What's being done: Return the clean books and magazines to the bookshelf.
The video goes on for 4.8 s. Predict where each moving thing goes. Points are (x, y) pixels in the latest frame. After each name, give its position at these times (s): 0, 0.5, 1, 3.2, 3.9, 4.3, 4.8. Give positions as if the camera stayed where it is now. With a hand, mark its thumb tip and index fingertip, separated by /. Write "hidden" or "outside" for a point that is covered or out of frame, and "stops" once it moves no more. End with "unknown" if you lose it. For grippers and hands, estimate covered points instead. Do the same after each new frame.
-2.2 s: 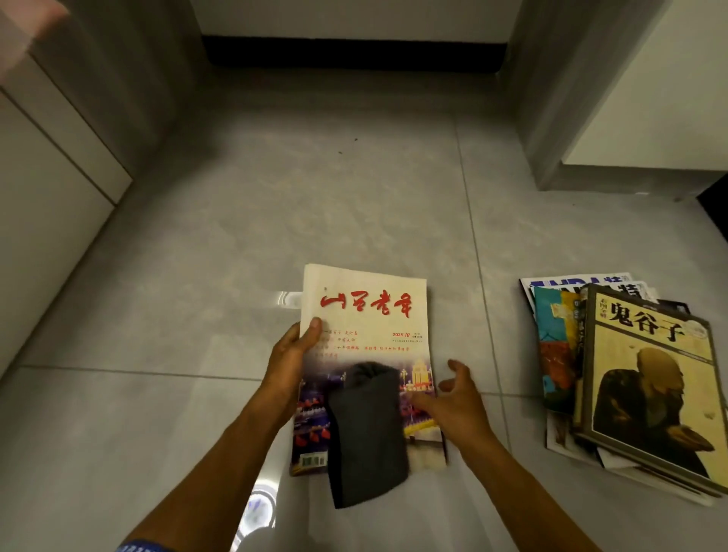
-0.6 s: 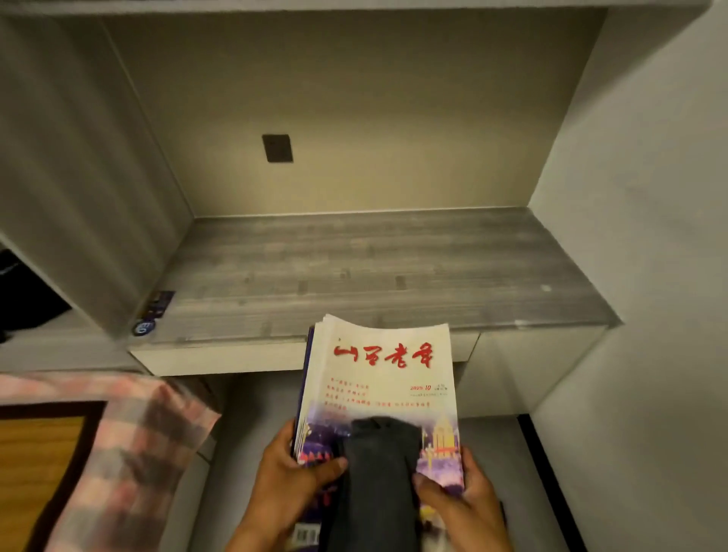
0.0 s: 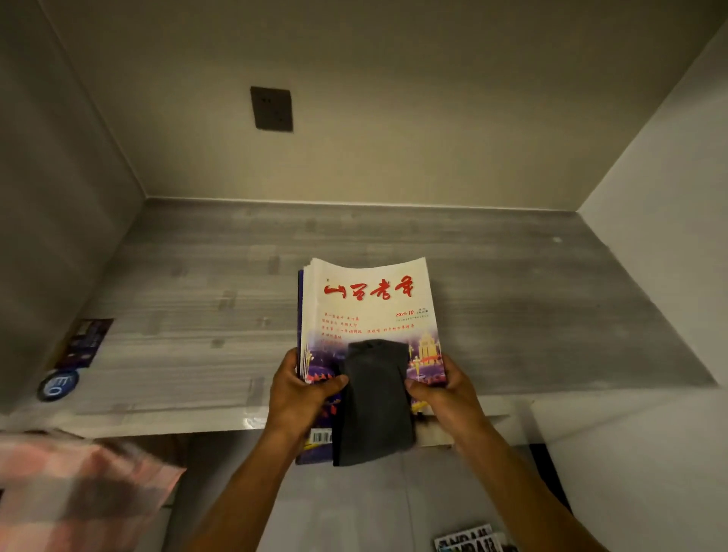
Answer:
dark grey cloth: (374, 401) (354, 400) stops
stack of white magazines with red title and purple night scene: (369, 341) (342, 360) (340, 368) stops
dark purple NBA magazine: (300, 330) (296, 348) hidden hidden hidden hidden hidden
tan book with old man portrait: outside outside outside hidden (554, 327) (520, 333) (582, 319)
yellow and teal children's book: outside outside outside hidden (480, 305) (450, 302) (501, 322)
white NBA magazines: (466, 539) (466, 539) (466, 539) hidden (486, 268) (463, 278) (463, 278)
left hand: (347, 374)/(316, 349) (332, 408)/(298, 387) outside unknown
right hand: (402, 382)/(416, 355) (467, 479)/(469, 484) outside unknown

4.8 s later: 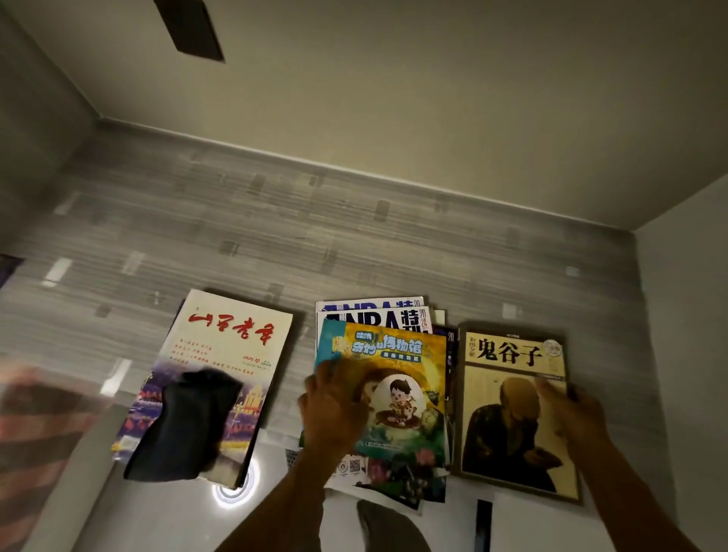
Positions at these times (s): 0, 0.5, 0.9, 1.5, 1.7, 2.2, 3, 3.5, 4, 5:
tan book with old man portrait: (515, 412) (523, 395) stops
yellow and teal children's book: (383, 393) (393, 374) (381, 238) stops
white NBA magazines: (373, 314) (373, 314) (379, 396) (418, 392) (415, 395) (411, 387) (409, 387) (411, 389) (412, 387) (423, 336)
white magazine with red title and forest scene: hidden hidden hidden (332, 343) (332, 343) (332, 343) (332, 343) (335, 347) (344, 344) (379, 440)
left hand: (375, 396)/(365, 362) (341, 360)/(335, 361) (332, 316)/(321, 308) (375, 413)/(370, 384) (378, 414)/(365, 378) (379, 401)/(362, 365) (357, 384)/(358, 380) (347, 380)/(332, 369) (387, 390)/(380, 375) (367, 340)/(356, 320)
right hand: (538, 382)/(544, 386) (436, 407)/(454, 383) (412, 409)/(445, 390) (407, 427)/(437, 392) (417, 422)/(434, 402) (408, 415)/(431, 404) (418, 430)/(443, 395) (418, 440)/(449, 395) (429, 422)/(453, 382) (450, 343)/(457, 332)

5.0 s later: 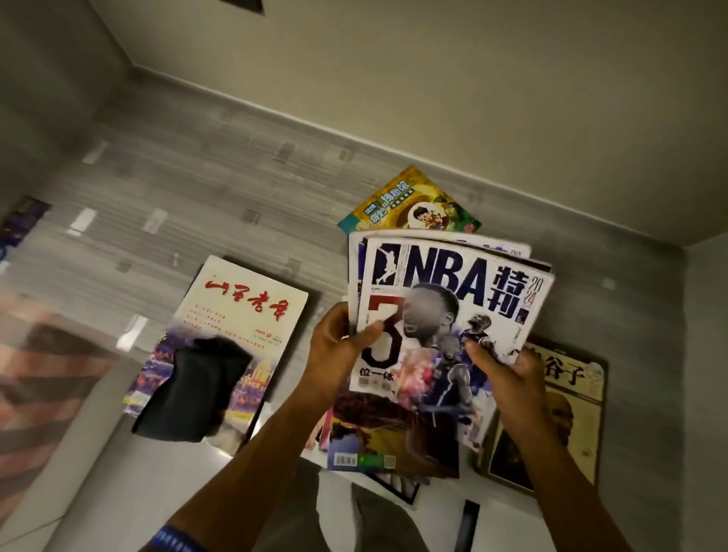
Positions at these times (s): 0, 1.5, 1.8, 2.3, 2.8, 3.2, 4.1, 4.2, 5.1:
white NBA magazines: (441, 336) (485, 419) (480, 415) (549, 412) (544, 407) (544, 404) (549, 332) (463, 263) (445, 294)
white magazine with red title and forest scene: (381, 432) (412, 339) (376, 330) (468, 407) (457, 406) (455, 412) (434, 368) (426, 351) (424, 349)
magazines with woman and pink title on cover: hidden (365, 375) (365, 375) (365, 375) (369, 391) (379, 360) (406, 456) stops
left hand: (382, 332)/(372, 309) (402, 379)/(399, 362) (348, 342)/(346, 323) (409, 383)/(397, 362) (348, 366)/(358, 378) (393, 377)/(383, 352) (404, 346)/(395, 325) (401, 360)/(384, 321) (383, 355)/(378, 327)
right hand: (468, 346)/(477, 336) (514, 418)/(526, 411) (510, 412)/(538, 403) (530, 416)/(521, 411) (508, 422)/(523, 405) (507, 430)/(520, 402) (485, 419)/(490, 370) (488, 393)/(498, 351) (443, 397)/(459, 361)

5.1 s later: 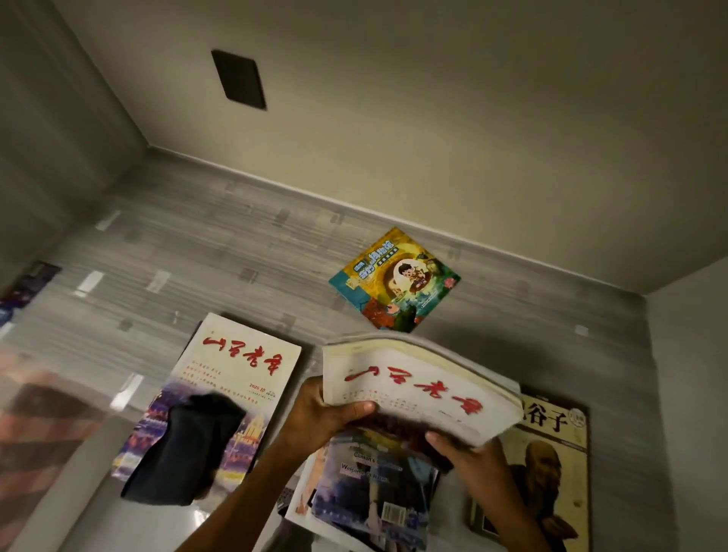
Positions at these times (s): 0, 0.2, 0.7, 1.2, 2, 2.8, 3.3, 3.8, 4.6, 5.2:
dark grey cloth: (185, 450) (185, 450) hidden hidden hidden (217, 442) (304, 309) stops
stack of white magazines with red title and purple night scene: (218, 395) (218, 395) (218, 395) (218, 395) (218, 395) (218, 395) (213, 396) (246, 407) (271, 414) (253, 416)
white NBA magazines: (427, 345) (385, 253) outside hidden hidden hidden hidden hidden hidden hidden
white magazine with red title and forest scene: (412, 398) (412, 349) hidden hidden hidden hidden hidden hidden hidden hidden
left hand: (371, 405)/(366, 378) (367, 335)/(345, 310) unknown
right hand: (430, 445)/(443, 409) (449, 370)/(466, 337) unknown

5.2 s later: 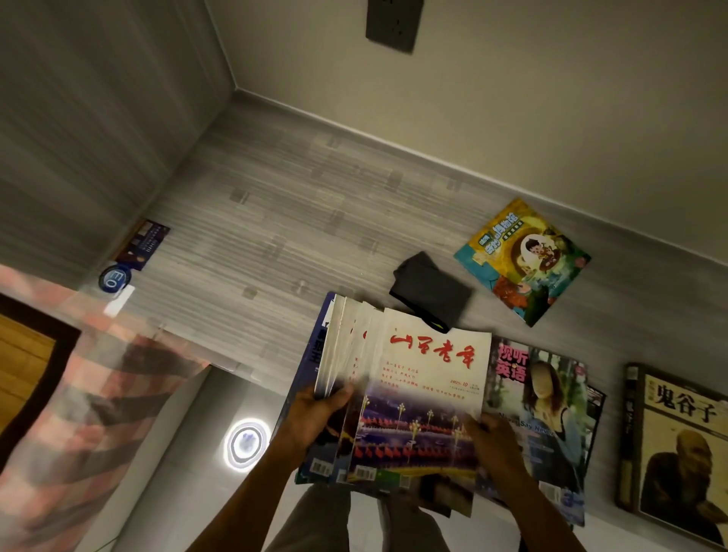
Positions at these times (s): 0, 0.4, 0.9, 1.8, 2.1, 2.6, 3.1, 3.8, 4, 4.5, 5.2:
stack of white magazines with red title and purple night scene: (409, 396) (385, 388) (400, 350) hidden hidden hidden hidden hidden hidden hidden hidden
dark purple NBA magazine: (312, 359) (312, 359) (312, 359) (312, 359) (312, 359) (312, 359) (312, 359) (312, 359) (364, 388) (404, 340) hidden
left hand: (360, 400)/(352, 391) (356, 424)/(358, 389) (357, 364)/(351, 333) unknown
right hand: (457, 419)/(455, 420) (437, 380)/(438, 355) (421, 370)/(428, 360) unknown

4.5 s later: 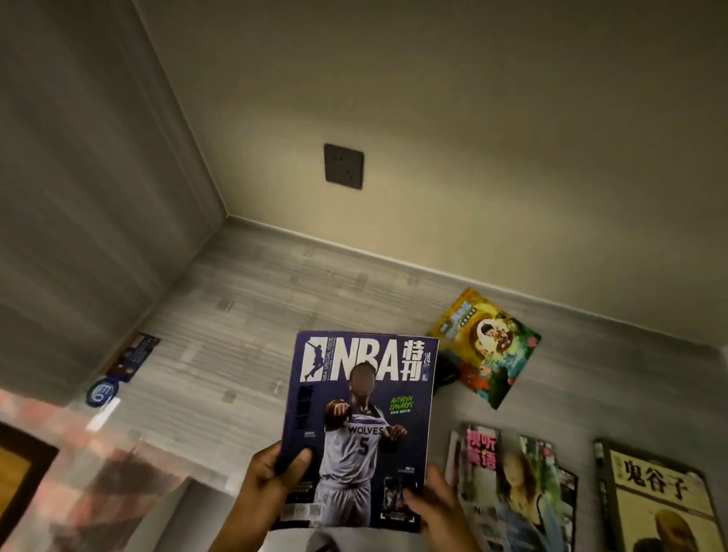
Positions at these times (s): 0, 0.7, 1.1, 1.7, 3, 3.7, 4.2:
magazines with woman and pink title on cover: (512, 499) hidden hidden hidden (550, 494) (555, 457) hidden
right hand: (385, 504)/(401, 480) outside outside outside (559, 542)/(565, 521) (567, 457)/(573, 425) unknown

